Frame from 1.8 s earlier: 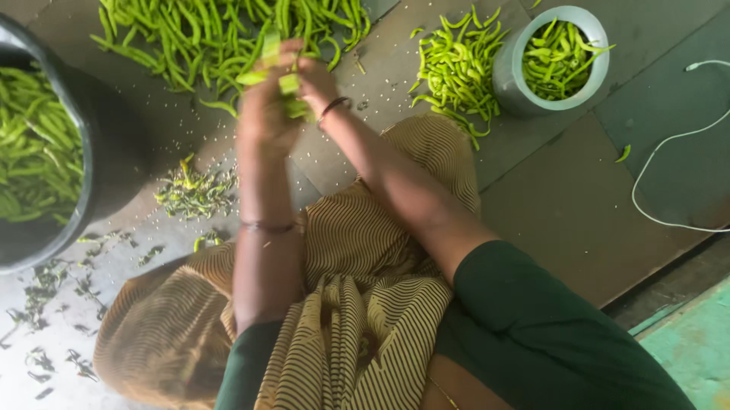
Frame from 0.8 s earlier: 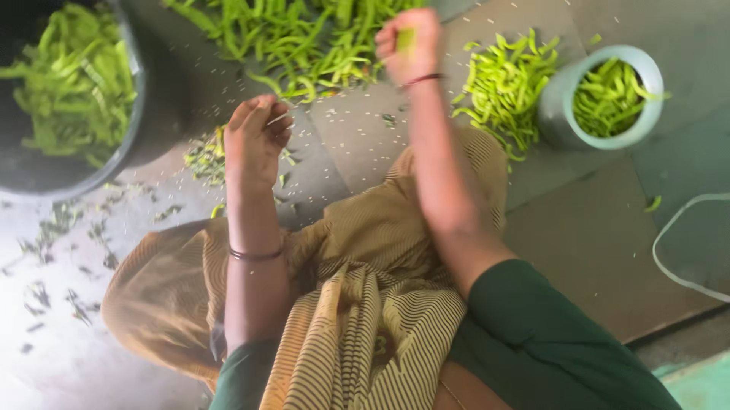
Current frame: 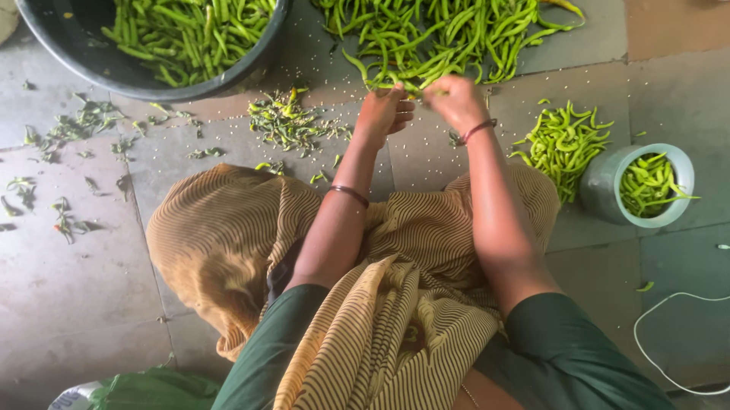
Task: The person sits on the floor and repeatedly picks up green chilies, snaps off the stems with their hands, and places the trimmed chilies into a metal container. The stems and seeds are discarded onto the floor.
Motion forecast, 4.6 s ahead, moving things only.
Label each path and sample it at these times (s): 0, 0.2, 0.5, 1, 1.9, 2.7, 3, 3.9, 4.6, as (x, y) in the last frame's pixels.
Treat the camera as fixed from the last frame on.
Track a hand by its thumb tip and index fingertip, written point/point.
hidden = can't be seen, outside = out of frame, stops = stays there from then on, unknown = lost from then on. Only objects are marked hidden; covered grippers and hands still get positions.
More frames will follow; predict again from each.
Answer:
bunch of green chilies: (433, 91) (419, 97) (431, 86) (396, 87) (428, 84) (438, 86) (436, 86) (431, 85) (450, 60)
left hand: (399, 88)/(404, 95) (406, 94)/(407, 98) (416, 106)/(413, 104) (387, 93)/(383, 87) (400, 92)/(403, 94) (393, 89)/(393, 85) (405, 102)/(409, 108) (409, 97)/(408, 79) (402, 89)/(399, 99)
right hand: (425, 101)/(426, 97) (420, 101)/(420, 99) (428, 81)/(431, 83) (406, 99)/(406, 92) (420, 81)/(423, 81) (434, 74)/(444, 76) (425, 76)/(428, 74) (432, 74)/(439, 74) (428, 58)/(442, 58)

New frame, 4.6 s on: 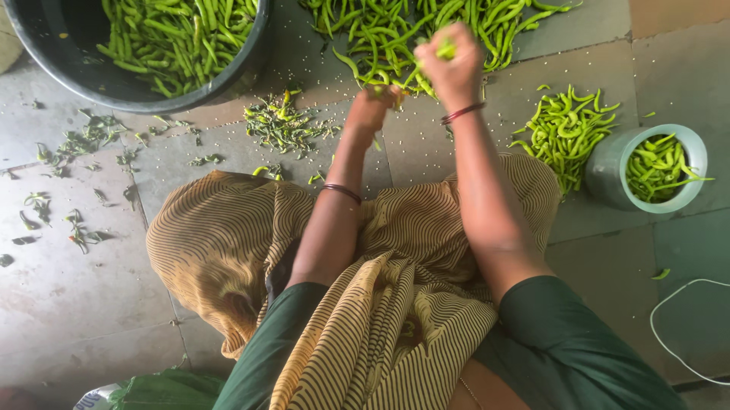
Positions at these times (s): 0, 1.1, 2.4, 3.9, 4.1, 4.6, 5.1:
bunch of green chilies: (443, 52) (457, 76) (422, 104) (440, 66) (449, 67) (427, 87) (441, 85)
left hand: (398, 85)/(396, 95) (387, 140)/(382, 134) (498, 82)/(504, 85) (395, 92)/(397, 93) (396, 94)/(396, 94) (390, 100)/(395, 113) (387, 86)/(385, 90)
right hand: (420, 51)/(433, 51) (456, 76)/(457, 67) (417, 93)/(417, 86) (428, 63)/(439, 53) (425, 75)/(431, 67) (401, 89)/(406, 85) (430, 72)/(433, 70)

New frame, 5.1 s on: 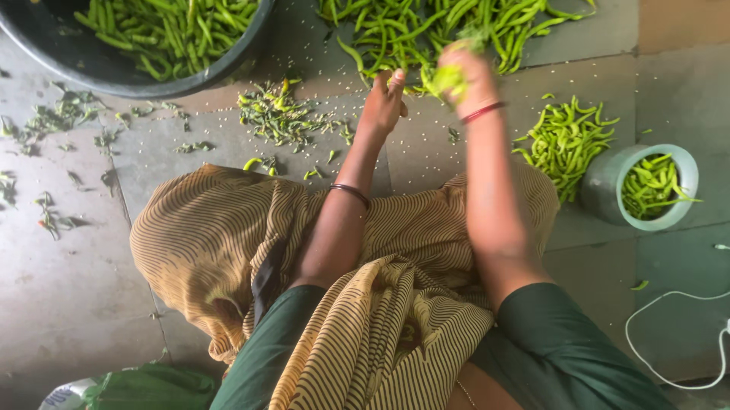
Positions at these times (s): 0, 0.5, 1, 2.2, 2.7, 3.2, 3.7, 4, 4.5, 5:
bunch of green chilies: (448, 79) (445, 79) (442, 87) outside hidden hidden hidden hidden hidden hidden
bunch of green chilies: hidden hidden hidden hidden hidden (452, 67) (466, 43) (448, 56) (441, 59) (437, 67)
left hand: (402, 72)/(397, 77) (403, 90)/(412, 73) (402, 89)/(397, 96) (403, 66)/(390, 66) (381, 63)/(368, 62) (434, 80)/(433, 86) (416, 66)/(410, 70) (417, 65)/(423, 69) (418, 80)/(420, 89) (428, 82)/(431, 83)
right hand: (447, 63)/(449, 61) (441, 95)/(445, 83) (444, 101)/(447, 81) unknown

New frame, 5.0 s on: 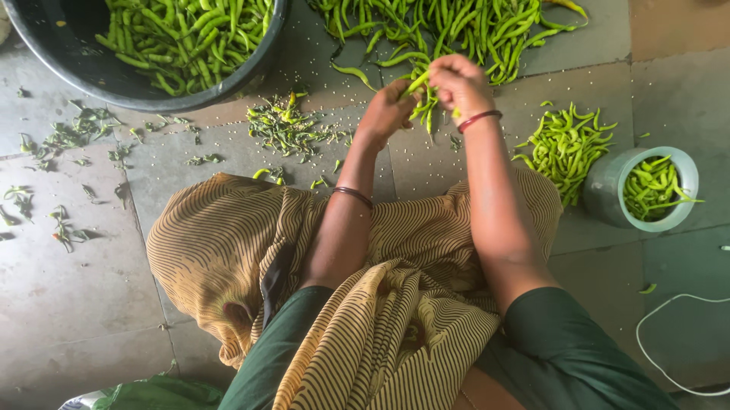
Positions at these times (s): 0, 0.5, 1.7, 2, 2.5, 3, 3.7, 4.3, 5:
bunch of green chilies: (427, 80) (431, 81) (430, 85) (426, 86) (398, 91) (432, 84) (423, 84) (406, 92) (453, 71)
left hand: (419, 94)/(422, 95) (399, 109)/(395, 107) (407, 100)/(412, 108) (394, 78)/(397, 82) (374, 75)/(378, 75) (413, 105)/(409, 116) (393, 73)/(402, 85) (392, 100)/(391, 99) (404, 92)/(407, 88)
right hand: (433, 74)/(434, 68) (444, 75)/(447, 69) (417, 82)/(423, 78) (408, 85)/(412, 74) (407, 100)/(408, 86) (412, 88)/(423, 78) (409, 93)/(408, 85) (394, 94)/(401, 87) (442, 78)/(442, 75)

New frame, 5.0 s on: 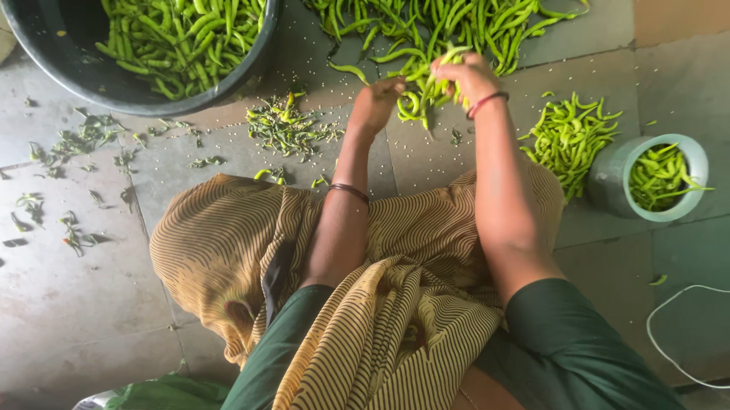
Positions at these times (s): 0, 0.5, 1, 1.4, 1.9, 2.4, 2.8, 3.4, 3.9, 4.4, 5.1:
bunch of green chilies: (449, 66) (430, 69) (430, 79) (437, 80) (444, 67) (442, 66) (437, 79) (425, 92) (445, 70) (215, 25) hidden
left hand: (400, 88)/(404, 85) (392, 82)/(389, 86) (398, 96)/(400, 100) (381, 84)/(386, 83) (385, 84)/(385, 77) (374, 75)/(373, 69) (410, 95)/(405, 99) (402, 70)/(400, 96) (414, 94)/(413, 99) (399, 66)/(409, 69) (375, 72)/(379, 71)
right hand: (438, 73)/(439, 70) (407, 79)/(414, 72) (417, 83)/(422, 77) (437, 91)/(440, 78) (434, 78)/(438, 73) (438, 79)/(437, 70) (429, 81)/(433, 63) (417, 87)/(414, 75) (416, 77)/(416, 68) unknown

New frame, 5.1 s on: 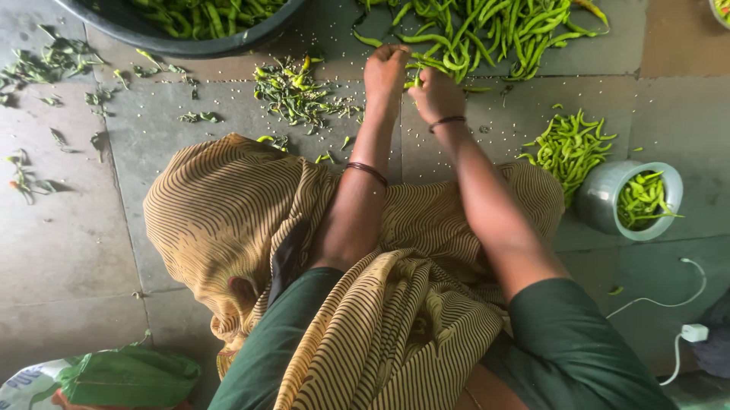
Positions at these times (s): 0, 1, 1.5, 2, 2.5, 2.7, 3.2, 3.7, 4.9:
bunch of green chilies: (415, 81) (473, 45) (430, 71) (457, 74) (454, 97) (436, 100) (444, 78) (431, 95) (481, 57)
left hand: (405, 49)/(407, 49) (418, 70)/(422, 62) (425, 70)/(421, 69) (438, 90)/(444, 73) (413, 46)/(414, 62) (411, 57)/(420, 63) (420, 79)/(418, 80) (399, 50)/(389, 63) (407, 57)/(408, 78)
right hand: (420, 85)/(424, 80) (471, 56)/(468, 49) (439, 78)/(442, 67) (460, 56)/(463, 61) (453, 97)/(455, 88) (442, 111)/(443, 102) (438, 95)/(445, 89) (427, 114)/(435, 98) (480, 39)/(484, 43)

